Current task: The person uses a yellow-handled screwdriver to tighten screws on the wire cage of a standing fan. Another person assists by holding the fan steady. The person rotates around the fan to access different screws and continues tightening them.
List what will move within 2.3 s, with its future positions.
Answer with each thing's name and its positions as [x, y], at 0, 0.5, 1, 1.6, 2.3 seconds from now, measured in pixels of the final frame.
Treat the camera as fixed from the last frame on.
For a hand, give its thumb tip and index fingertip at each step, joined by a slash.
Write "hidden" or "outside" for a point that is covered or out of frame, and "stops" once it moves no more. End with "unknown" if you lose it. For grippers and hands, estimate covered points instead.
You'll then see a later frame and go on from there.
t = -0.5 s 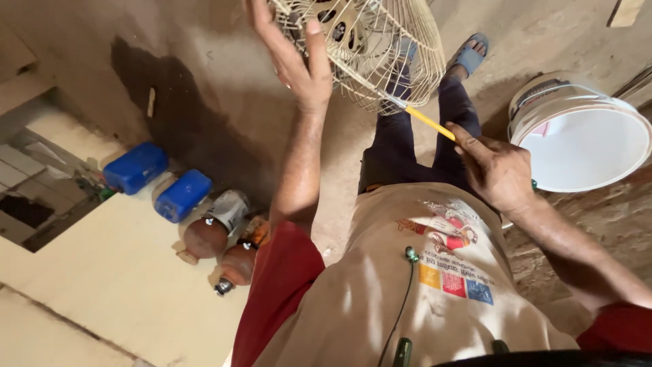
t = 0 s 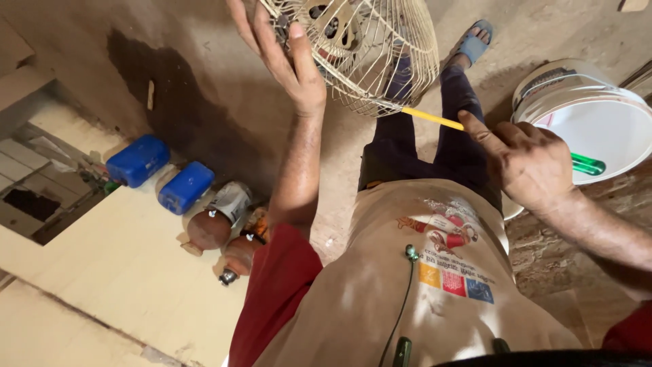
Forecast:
yellow screwdriver with green grip: [467, 128] [445, 133] [419, 140] [412, 147] [452, 133]
left hand: [293, 29]/[262, 1] [285, 25]/[283, 4] [276, 24]/[279, 5] [264, 20]/outside [294, 12]/outside
right hand: [491, 148]/[465, 115] [457, 151]/[452, 128] [424, 153]/[411, 139] [429, 154]/[405, 155] [459, 150]/[451, 121]

